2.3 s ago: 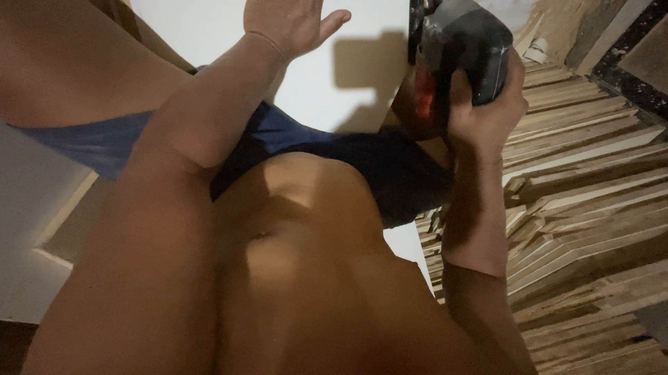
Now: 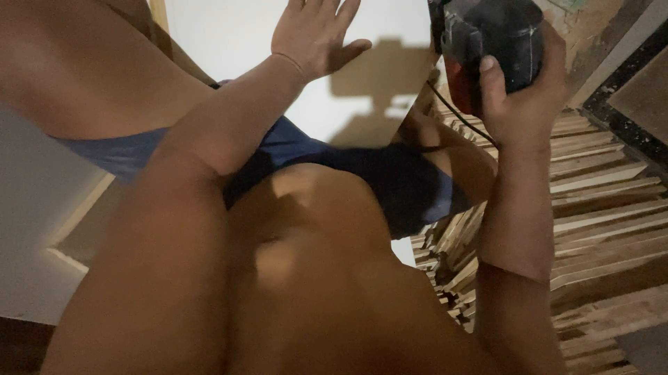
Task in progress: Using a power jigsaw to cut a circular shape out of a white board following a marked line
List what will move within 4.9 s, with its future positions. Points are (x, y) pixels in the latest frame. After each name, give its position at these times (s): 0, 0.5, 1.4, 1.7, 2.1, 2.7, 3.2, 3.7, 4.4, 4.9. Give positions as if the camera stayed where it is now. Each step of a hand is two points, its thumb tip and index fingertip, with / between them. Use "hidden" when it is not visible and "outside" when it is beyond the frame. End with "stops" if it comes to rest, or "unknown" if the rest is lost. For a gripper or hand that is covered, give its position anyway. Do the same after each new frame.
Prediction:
black and red power jigsaw: (486, 50) (484, 37) (480, 16) (479, 12) (479, 3) outside outside outside outside outside
white board with marked circle: (313, 78) (311, 82) (315, 76) (313, 76) (307, 72) (304, 66) (308, 69) (312, 69) (321, 63) (318, 58)
right hand: (491, 60)/(536, 19) (493, 48)/(535, 5) (488, 26)/outside (486, 23)/outside (486, 12)/outside outside outside outside outside outside

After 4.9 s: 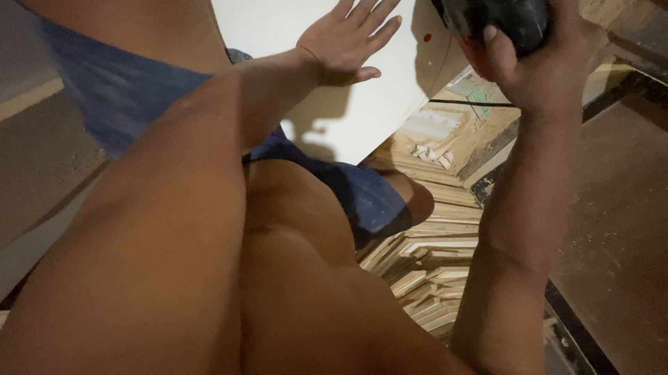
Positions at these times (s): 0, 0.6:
black and red power jigsaw: (494, 26) (483, 13)
white board with marked circle: (334, 65) (326, 40)
right hand: (493, 29)/outside (480, 15)/outside

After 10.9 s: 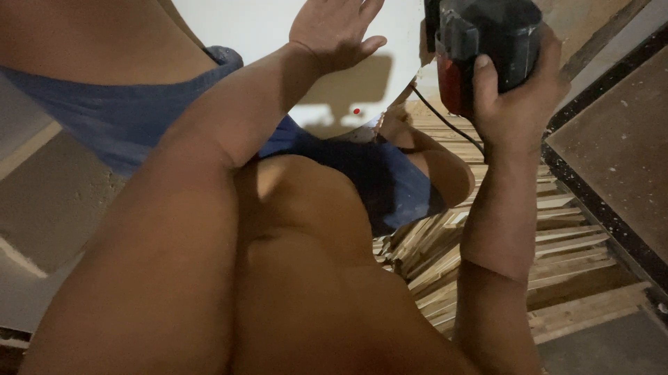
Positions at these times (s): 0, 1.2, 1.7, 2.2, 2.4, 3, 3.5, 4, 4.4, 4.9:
black and red power jigsaw: (484, 50) (490, 32) (493, 23) (493, 18) (495, 14) outside outside outside outside outside
white board with marked circle: hidden (311, 56) (314, 54) (316, 55) (317, 56) (314, 48) (313, 44) stops
right hand: (486, 58)/(527, 23) (492, 38)/outside (494, 28)/outside (493, 14)/outside (493, 10)/outside (489, 1)/outside outside outside outside outside

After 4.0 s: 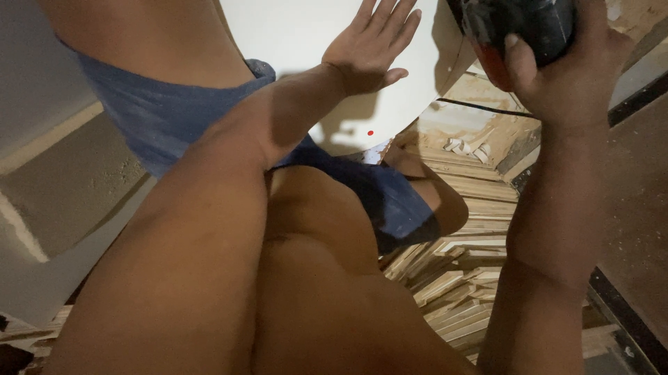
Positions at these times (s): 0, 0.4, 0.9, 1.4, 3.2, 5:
black and red power jigsaw: (516, 33) (515, 28) (513, 23) (513, 17) outside outside
white board with marked circle: (342, 63) (345, 62) (346, 60) (346, 61) (340, 42) (361, 24)
left hand: (403, 77)/(418, 14) (403, 78)/(419, 14) (403, 79)/(418, 16) (403, 80)/(418, 17) (403, 87)/(423, 33) (401, 79)/(393, 74)
right hand: (514, 38)/outside (515, 33)/outside (514, 29)/outside (511, 22)/outside outside outside

